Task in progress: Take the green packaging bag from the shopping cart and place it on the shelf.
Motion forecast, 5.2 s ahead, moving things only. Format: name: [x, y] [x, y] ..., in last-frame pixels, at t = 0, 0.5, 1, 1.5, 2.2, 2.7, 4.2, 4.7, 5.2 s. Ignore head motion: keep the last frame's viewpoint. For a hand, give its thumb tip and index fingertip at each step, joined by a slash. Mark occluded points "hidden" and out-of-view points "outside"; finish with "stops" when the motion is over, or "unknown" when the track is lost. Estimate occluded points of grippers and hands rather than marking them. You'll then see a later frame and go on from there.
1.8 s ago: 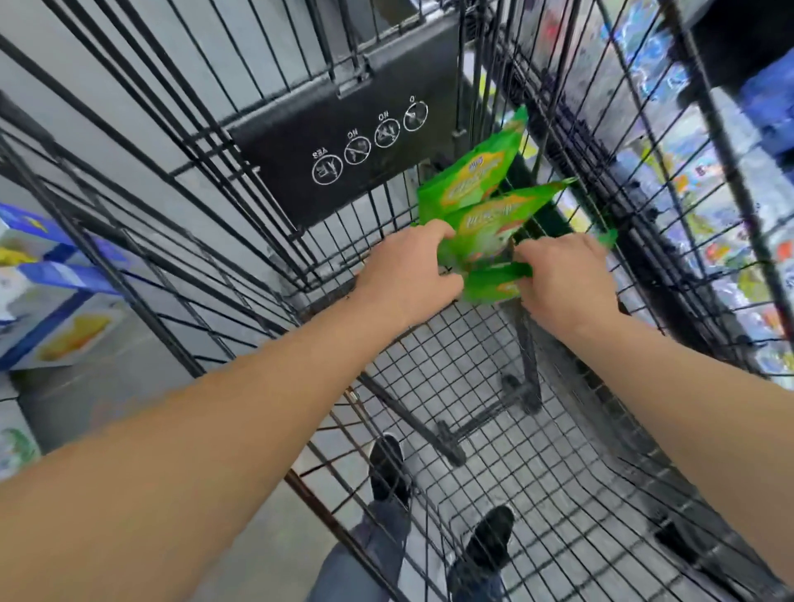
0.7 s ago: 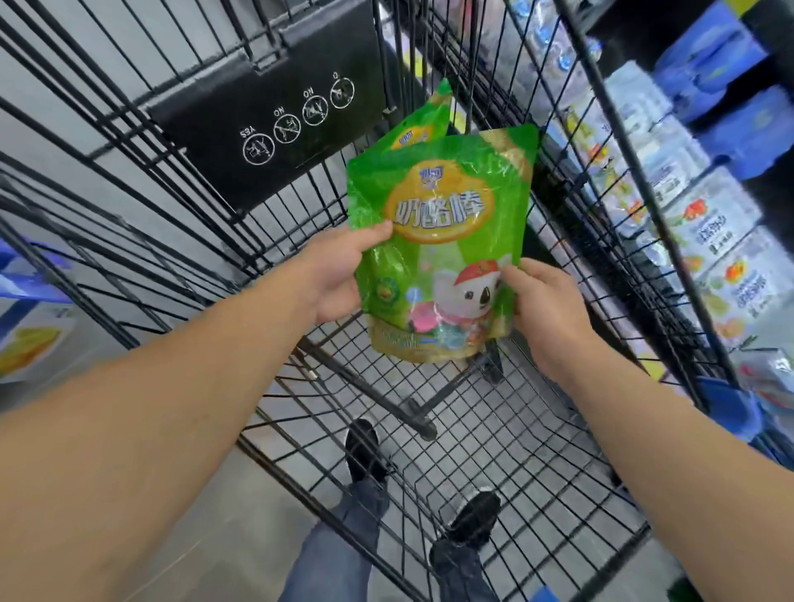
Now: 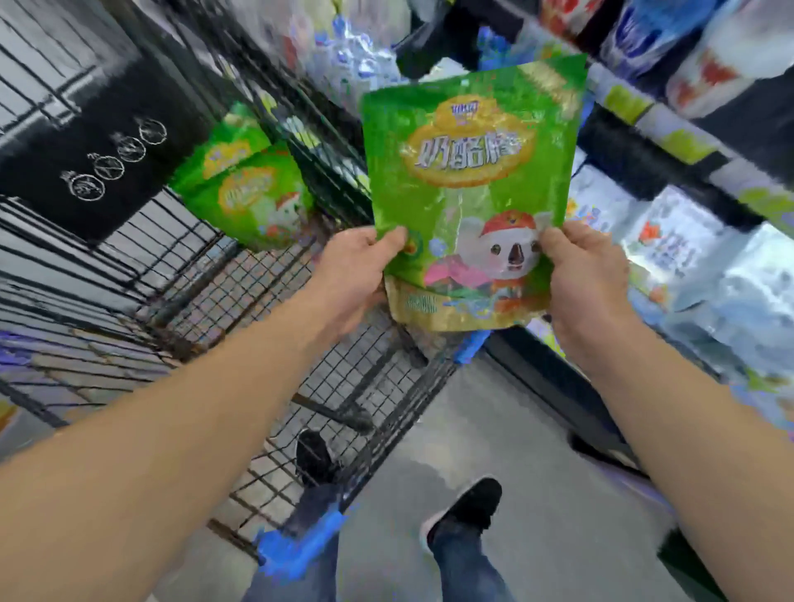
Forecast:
green koala cheese stick bag: [471, 199] outside outside outside outside outside outside stops
left hand: [402, 235]/[413, 248] [746, 250]/[751, 273] outside outside outside outside outside/[785, 297] [547, 271]/[541, 230] [241, 212]/[236, 180]
right hand: [537, 233]/[519, 242] outside outside outside outside outside outside [604, 293]/[603, 241] [295, 231]/[295, 190]

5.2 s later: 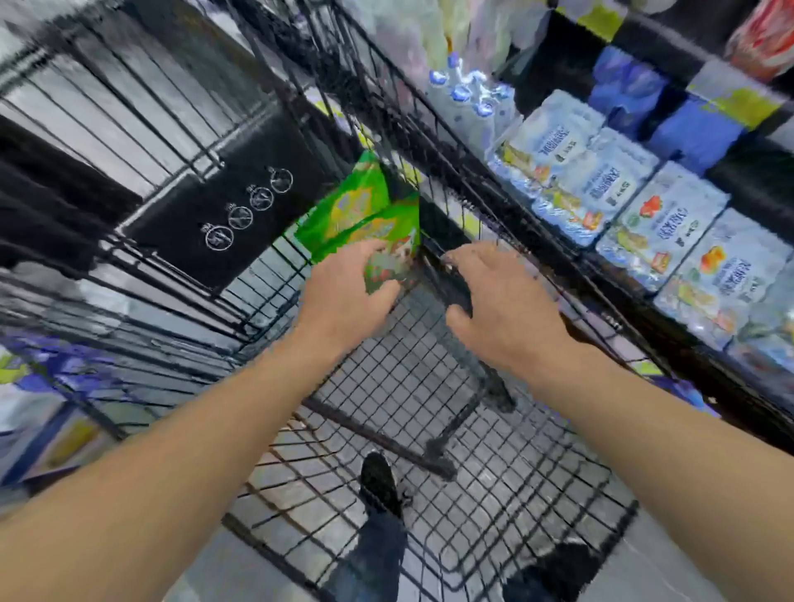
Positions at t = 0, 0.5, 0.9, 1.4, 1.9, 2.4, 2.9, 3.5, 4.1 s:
green koala cheese stick bag: [382, 236] [359, 258] [371, 288] [410, 306] [626, 301] outside outside outside outside
left hand: [393, 280]/[382, 243] [317, 257]/[308, 224] [345, 303]/[349, 271] [365, 268]/[376, 270] [604, 270]/[632, 277] outside outside outside outside
right hand: [454, 304]/[450, 257] [365, 263]/[366, 242] [369, 259]/[368, 266] [418, 234]/[449, 202] [760, 322]/[750, 326] outside outside outside outside

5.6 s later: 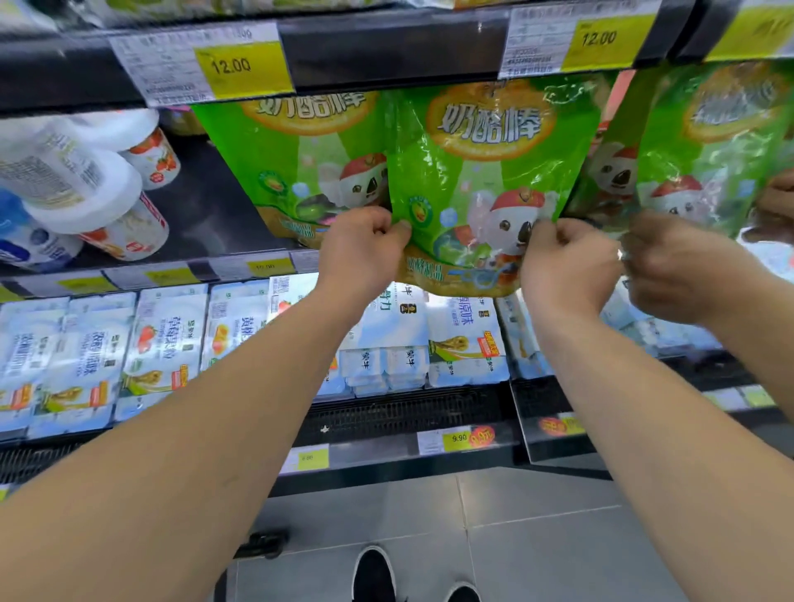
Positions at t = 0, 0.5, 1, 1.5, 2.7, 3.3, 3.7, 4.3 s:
green koala cheese stick bag: [486, 180] [499, 161] [486, 154] [484, 149] [480, 146] [479, 149] [485, 150] [471, 151]
left hand: [411, 219]/[387, 244] [416, 201]/[416, 231] [403, 195]/[411, 216] [433, 266]/[442, 233] [438, 273]/[449, 223] [427, 246]/[426, 226] [330, 237]/[327, 226] [281, 269]/[251, 227]
right hand: [556, 219]/[543, 251] [506, 242]/[508, 217] [463, 273]/[478, 197] [465, 280]/[484, 191] [469, 281]/[486, 218] [482, 258]/[493, 214] [458, 267]/[466, 218] [361, 296]/[362, 238]

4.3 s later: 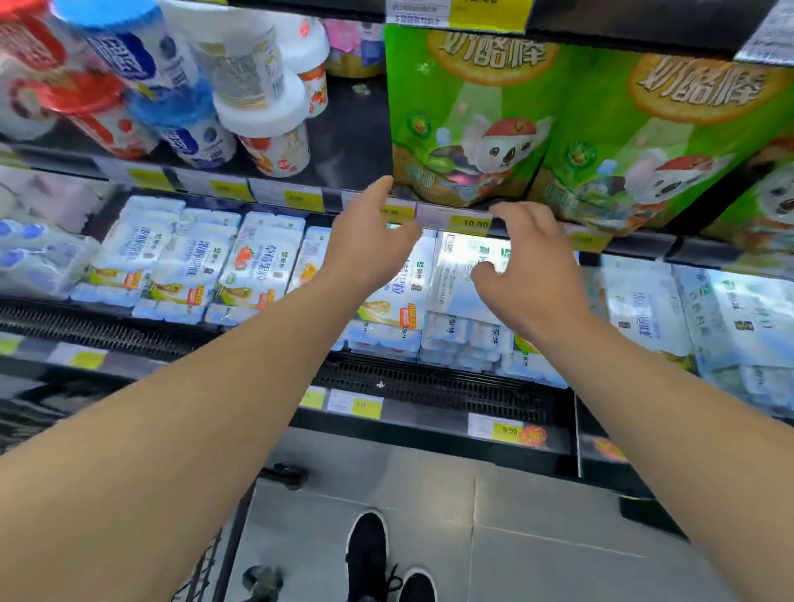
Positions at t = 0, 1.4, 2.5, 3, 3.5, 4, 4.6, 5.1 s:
green koala cheese stick bag: hidden outside outside outside outside outside [403, 227] [485, 146]
left hand: [414, 217]/[392, 172] outside outside outside outside outside [328, 258]/[339, 279] [409, 148]/[414, 164]
right hand: [482, 261]/[495, 206] outside outside outside outside outside/[29, 366] [488, 295]/[491, 317] [538, 207]/[547, 233]

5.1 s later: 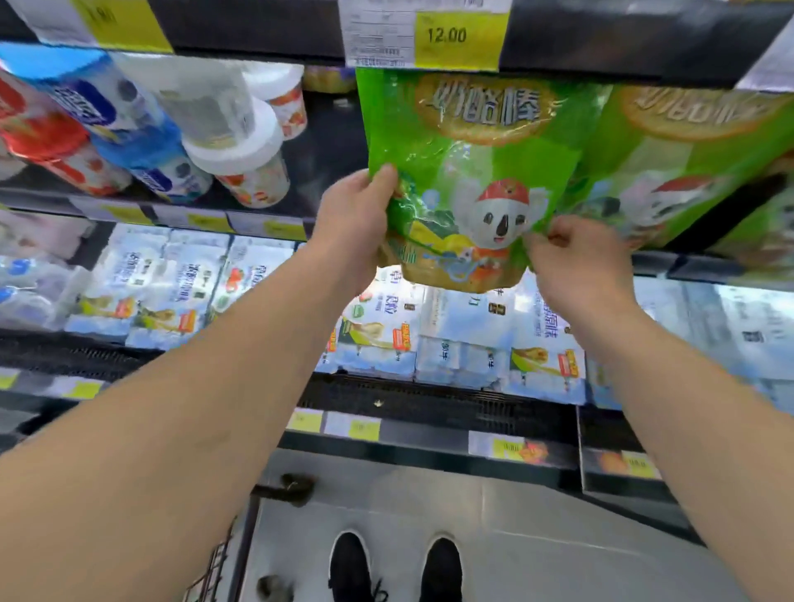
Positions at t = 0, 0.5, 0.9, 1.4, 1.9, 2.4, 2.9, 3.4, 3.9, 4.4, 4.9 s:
green koala cheese stick bag: [474, 176] [456, 170] [464, 144] [460, 148] [455, 144] [459, 143] [466, 135] [466, 141] [467, 142] [461, 144] [458, 148]
left hand: [395, 177]/[401, 195] [394, 179]/[394, 222] [396, 139]/[411, 162] [395, 216]/[374, 196] [432, 265]/[432, 214] [451, 278]/[461, 219] [488, 294]/[489, 213] [470, 284]/[452, 220] [387, 160]/[400, 169] [383, 152]/[395, 165] [380, 166]/[379, 173]
right hand: [534, 234]/[544, 262] [532, 212]/[523, 226] [536, 178]/[538, 183] [475, 253]/[489, 213] [457, 256]/[495, 200] [572, 292]/[623, 239] [554, 301]/[604, 218] [566, 300]/[599, 241] [504, 242]/[527, 183] [487, 249]/[514, 185] [489, 251]/[531, 188]

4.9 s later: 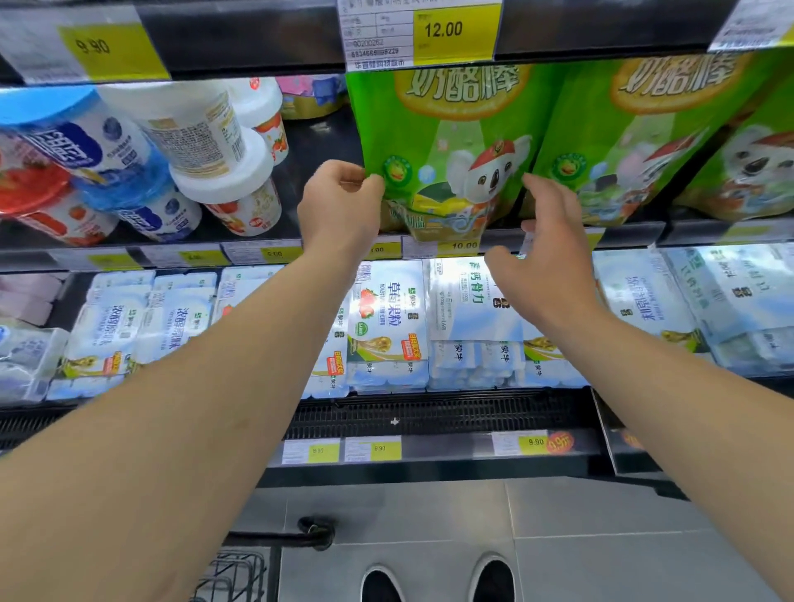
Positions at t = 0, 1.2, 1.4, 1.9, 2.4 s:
left hand: [375, 174]/[374, 181] [484, 209]/[388, 188] [472, 212]/[370, 182] [487, 277]/[445, 210] [488, 303]/[468, 238]
right hand: [494, 241]/[523, 176] [590, 202]/[681, 166] [588, 199]/[679, 165] [556, 256]/[625, 186] [547, 306]/[573, 221]

